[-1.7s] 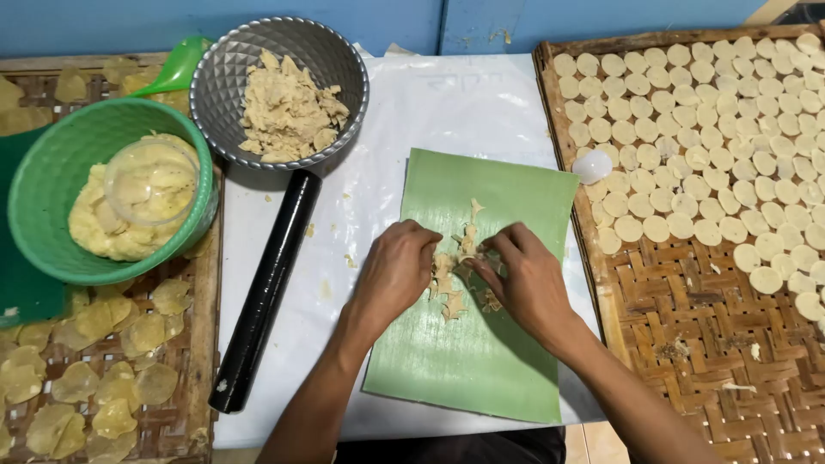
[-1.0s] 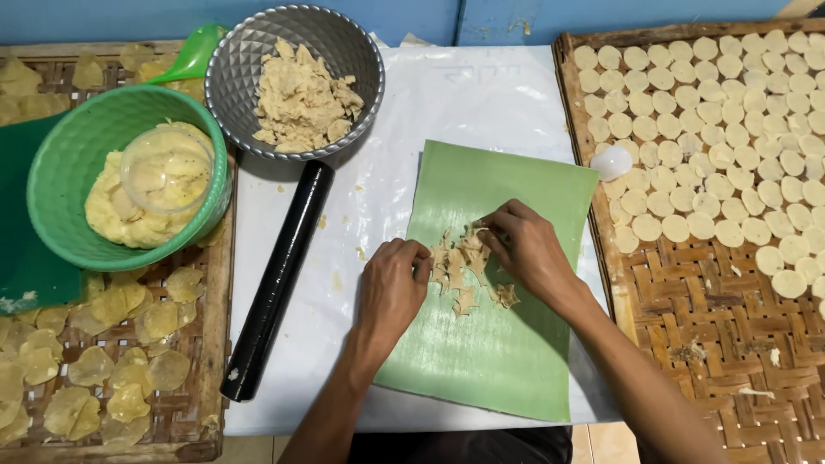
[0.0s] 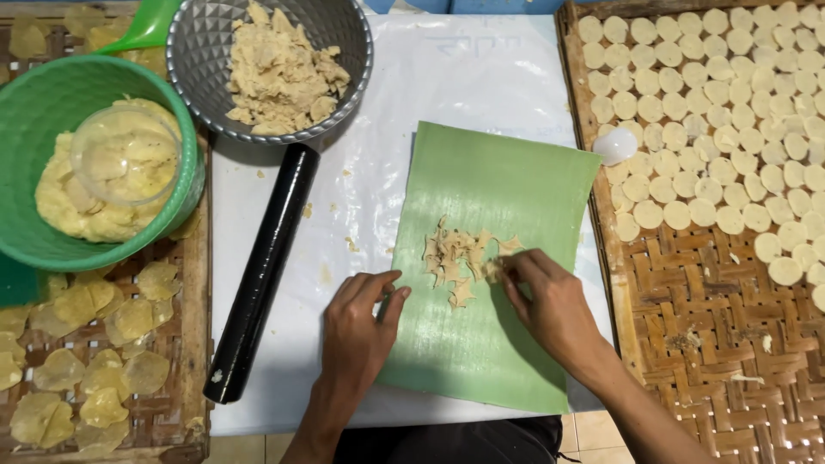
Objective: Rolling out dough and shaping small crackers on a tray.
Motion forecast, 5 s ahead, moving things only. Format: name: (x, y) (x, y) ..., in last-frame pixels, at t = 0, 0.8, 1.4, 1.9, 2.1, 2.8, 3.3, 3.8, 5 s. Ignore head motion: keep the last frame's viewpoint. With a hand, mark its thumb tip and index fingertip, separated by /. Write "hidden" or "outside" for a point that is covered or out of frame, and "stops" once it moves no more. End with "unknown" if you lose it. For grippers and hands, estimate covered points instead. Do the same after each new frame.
black rolling pin: (262, 273) (262, 273) (262, 273) (263, 283) (276, 285) (387, 268) (371, 249) (404, 265) (417, 219)
dough scraps forming a sheet: (462, 258) (449, 255) (445, 252) (433, 262) (434, 271) (434, 271) (439, 265) (434, 259) (434, 259)
left hand: (404, 291)/(399, 276) (456, 286)/(459, 277) (416, 268)/(419, 253) (289, 279)/(252, 247) (300, 280)/(262, 250) (405, 282)/(410, 241) (384, 273)/(374, 230) (420, 286)/(428, 248) (417, 235)/(393, 190)
right hand: (501, 279)/(500, 269) (488, 272)/(506, 230) (487, 273)/(484, 260) (465, 273)/(457, 249) (482, 255)/(474, 235) (503, 189)/(506, 173) (474, 261)/(467, 244) (496, 245)/(498, 217) (468, 216)/(479, 175)

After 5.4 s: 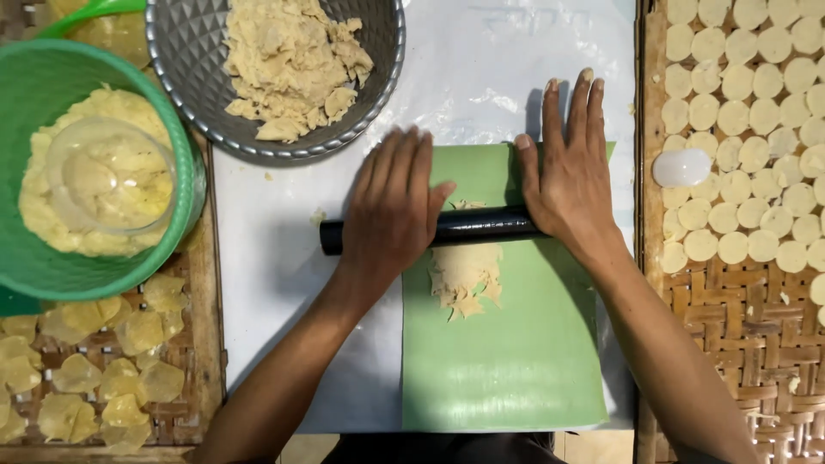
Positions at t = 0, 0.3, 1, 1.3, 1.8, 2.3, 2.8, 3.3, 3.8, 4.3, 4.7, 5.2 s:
black rolling pin: (459, 227) (459, 243) (478, 238) (482, 190) (480, 171) (484, 215) (475, 161) (469, 177) (485, 148) (474, 183) (479, 228) (478, 214)
left hand: (451, 181)/(427, 135) (421, 260)/(416, 216) (447, 254)/(427, 200) (450, 154)/(421, 97) (452, 199)/(436, 149) (452, 246)/(436, 200) (440, 124)/(413, 89) (441, 155)/(416, 109) (442, 165)/(437, 120) (451, 161)/(430, 117) (467, 281)/(436, 213) (467, 192)/(430, 135)
right hand: (523, 137)/(558, 81) (541, 181)/(551, 138) (495, 234)/(506, 187) (493, 132)/(515, 77) (534, 27)/outside (509, 217)/(520, 182) (482, 112)/(486, 67) (482, 124)/(496, 79) (573, 27)/outside (498, 106)/(532, 47) (502, 241)/(536, 182) (484, 124)/(527, 72)

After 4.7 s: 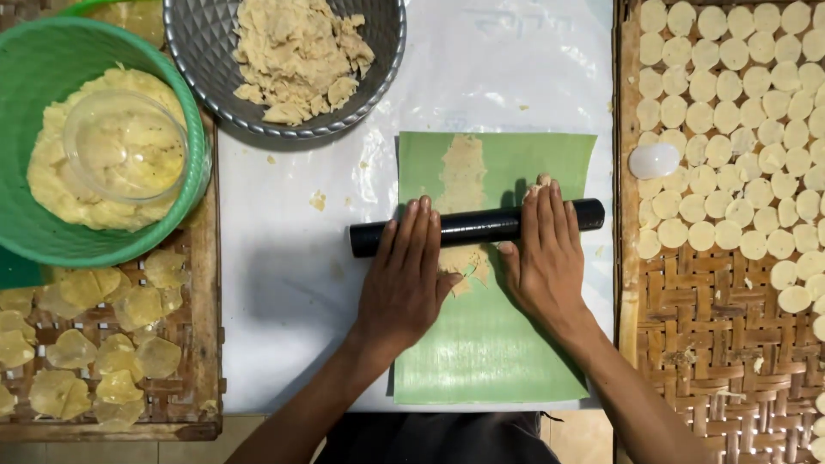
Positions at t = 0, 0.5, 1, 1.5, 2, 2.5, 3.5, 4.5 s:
black rolling pin: (477, 227) (476, 214) (482, 266) (492, 213) (489, 237) (496, 288) (476, 232) (470, 237)
left hand: (466, 277)/(437, 213) (466, 195)/(431, 144) (457, 285)/(429, 230) (465, 220)/(446, 170) (453, 227)/(426, 179) (448, 338)/(443, 297) (398, 294)/(379, 278) (441, 235)/(402, 185)
right hand: (499, 243)/(529, 189) (481, 135)/(520, 90) (478, 276)/(510, 220) (494, 226)/(506, 184) (510, 208)/(533, 160) (497, 357)/(538, 283) (481, 274)/(489, 269) (493, 186)/(501, 134)

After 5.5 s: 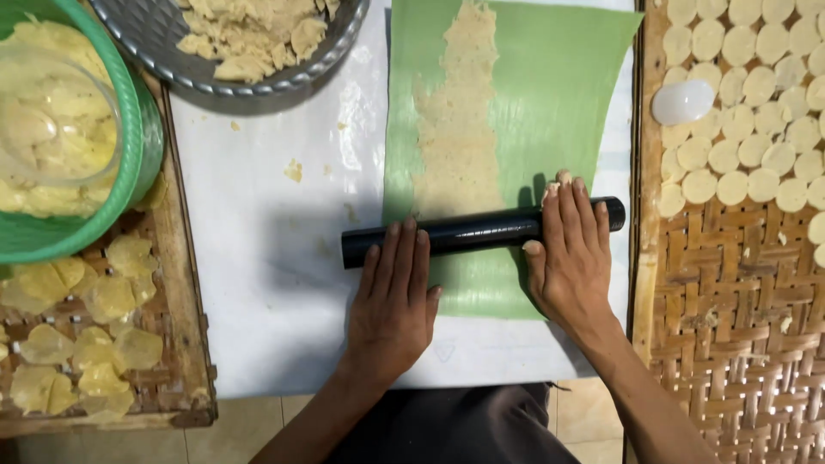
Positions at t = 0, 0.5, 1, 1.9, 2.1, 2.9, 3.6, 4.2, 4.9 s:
black rolling pin: (483, 231) (487, 280) (497, 193) (492, 117) (491, 95) (497, 171) (510, 262) (487, 214) (497, 150)
light green rolling mat: (495, 159) (495, 159) (495, 159) (495, 159) (495, 159) (495, 159) (500, 186) (509, 228) (509, 238)
left hand: (440, 282)/(425, 233) (448, 306)/(447, 265) (452, 213)/(452, 177) (466, 69)/outside (464, 28)/outside (469, 156)/(419, 91) (450, 284)/(451, 252) (428, 233)/(425, 207) (433, 131)/(422, 118)
right hand: (526, 244)/(548, 186) (523, 284)/(535, 249) (540, 213)/(542, 177) (531, 62)/(548, 2) (530, 16)/outside (515, 128)/(545, 63) (524, 316)/(511, 295) (565, 354)/(539, 324) outside

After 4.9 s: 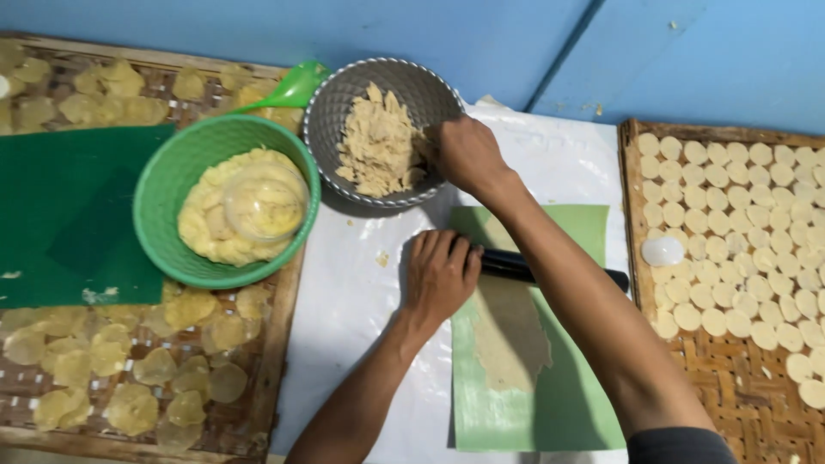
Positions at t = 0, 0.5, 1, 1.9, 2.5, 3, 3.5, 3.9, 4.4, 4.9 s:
black rolling pin: (522, 267) (524, 267) (472, 179) (498, 252) (485, 275) (485, 275) (485, 270) (488, 287) (494, 298) (495, 312)
light green rolling mat: (535, 329) (535, 329) (535, 329) (554, 357) (539, 345) stops
small lump of dough: (424, 142) (440, 127) (479, 241) (468, 244) stops
left hand: (477, 251)/(469, 243) (495, 276)/(480, 240) (458, 228)/(427, 212) (442, 289)/(442, 252) (450, 292)/(455, 258) (468, 301)/(443, 254) (468, 290)/(446, 244) (475, 309)/(447, 268) (485, 326)/(454, 284) (488, 368)/(457, 315)
right hand: (431, 152)/(439, 146) (452, 139)/(438, 123) (489, 249)/(490, 241) (569, 237)/(558, 229) (493, 268)/(492, 231) (492, 271)/(497, 229) (492, 262)/(503, 216) (501, 289)/(505, 246) (503, 308)/(513, 261) (512, 335)/(521, 288)

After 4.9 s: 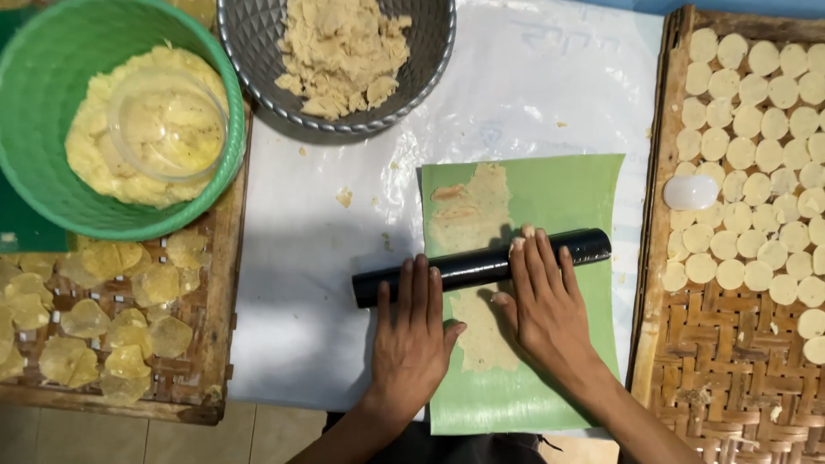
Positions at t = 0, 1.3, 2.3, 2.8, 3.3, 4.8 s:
black rolling pin: (481, 267) (483, 207) (492, 284) (485, 247) (488, 231) (495, 251)
small lump of dough: (449, 195) (449, 195) (456, 244) (458, 217) (458, 217) (458, 201)
left hand: (466, 324)/(436, 269) (465, 233)/(435, 173) (441, 303)/(445, 286) (441, 270)/(438, 235) (470, 259)/(432, 202) (436, 279)/(449, 265)
right hand: (496, 294)/(515, 242) (476, 208)/(479, 157) (494, 256)/(485, 252) (491, 235)/(486, 200) (489, 212)/(491, 161) (483, 220)/(476, 212)

